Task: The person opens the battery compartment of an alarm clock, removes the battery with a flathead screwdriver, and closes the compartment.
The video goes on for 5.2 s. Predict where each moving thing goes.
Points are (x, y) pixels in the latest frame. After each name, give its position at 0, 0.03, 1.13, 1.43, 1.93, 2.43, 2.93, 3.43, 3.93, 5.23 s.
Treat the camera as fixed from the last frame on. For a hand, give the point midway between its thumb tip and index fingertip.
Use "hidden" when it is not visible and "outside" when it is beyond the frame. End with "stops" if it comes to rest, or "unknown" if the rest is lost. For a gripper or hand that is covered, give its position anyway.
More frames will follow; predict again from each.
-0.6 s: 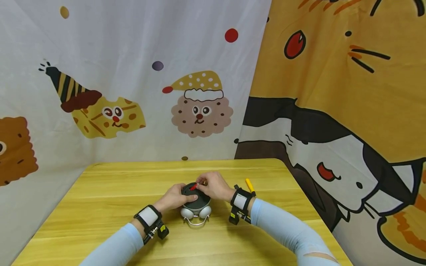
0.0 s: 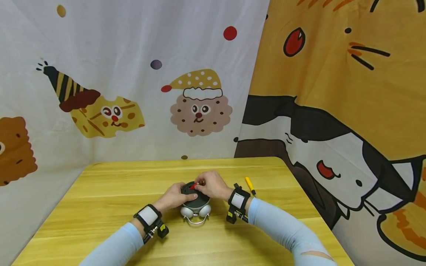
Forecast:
red battery: (194, 186) (194, 186) (194, 186) (195, 186) (196, 184) (200, 178) (205, 178) (209, 179) (212, 178) (221, 181)
right hand: (196, 187) (196, 187) (195, 188) (195, 188) (197, 185) (201, 180) (206, 180) (210, 180) (214, 180) (222, 183)

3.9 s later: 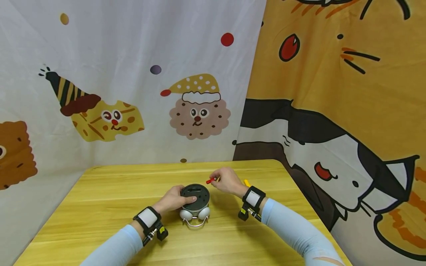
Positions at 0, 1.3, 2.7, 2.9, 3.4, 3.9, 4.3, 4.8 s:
red battery: (211, 180) (220, 183) (230, 189) (230, 191) (231, 192) (232, 194) stops
right hand: (213, 182) (221, 185) (232, 191) (232, 193) (233, 196) (234, 199) stops

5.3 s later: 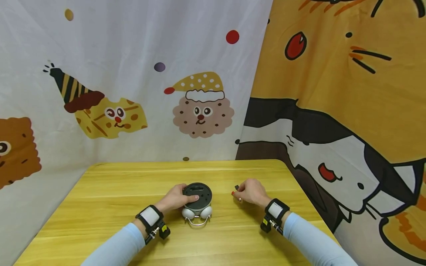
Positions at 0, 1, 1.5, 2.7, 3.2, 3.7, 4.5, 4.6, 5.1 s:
black battery cover: (238, 188) (239, 190) (238, 189) (237, 189) (238, 189) (236, 186) (228, 181) (227, 181) (221, 179)
right hand: (238, 197) (242, 189) (242, 191) (241, 191) (242, 189) (240, 186) (232, 182) (231, 182) (225, 180)

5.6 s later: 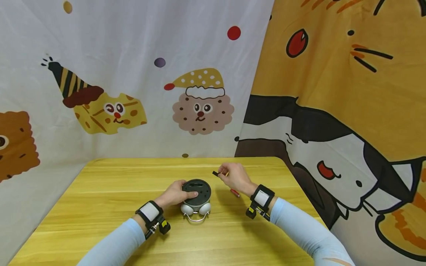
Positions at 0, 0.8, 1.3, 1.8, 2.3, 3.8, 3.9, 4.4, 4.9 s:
black battery cover: (217, 174) (208, 176) (203, 179) (201, 182) (199, 183) (196, 184) stops
right hand: (220, 175) (212, 177) (208, 179) (203, 182) (201, 183) (197, 182) stops

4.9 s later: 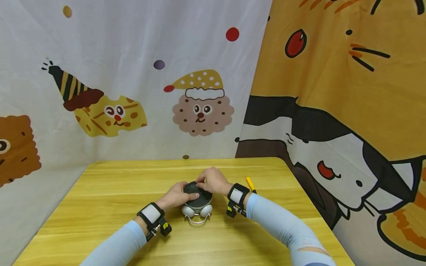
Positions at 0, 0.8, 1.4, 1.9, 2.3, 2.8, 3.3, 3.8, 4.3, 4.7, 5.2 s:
left hand: (197, 194) (196, 194) (197, 193) (196, 193) (198, 210) (197, 210) (195, 207) (195, 201) (194, 200) stops
right hand: (197, 185) (198, 192) (198, 190) (208, 196) (209, 209) (204, 208) (205, 205) (204, 202) (203, 201) (202, 200) (205, 198)

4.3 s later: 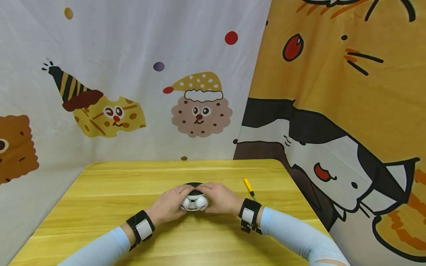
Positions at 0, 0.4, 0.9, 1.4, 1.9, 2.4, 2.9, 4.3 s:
left hand: (192, 201) (191, 200) (192, 198) (194, 192) (192, 193) (191, 191) (191, 188) (194, 193)
right hand: (200, 202) (200, 201) (203, 199) (203, 192) stops

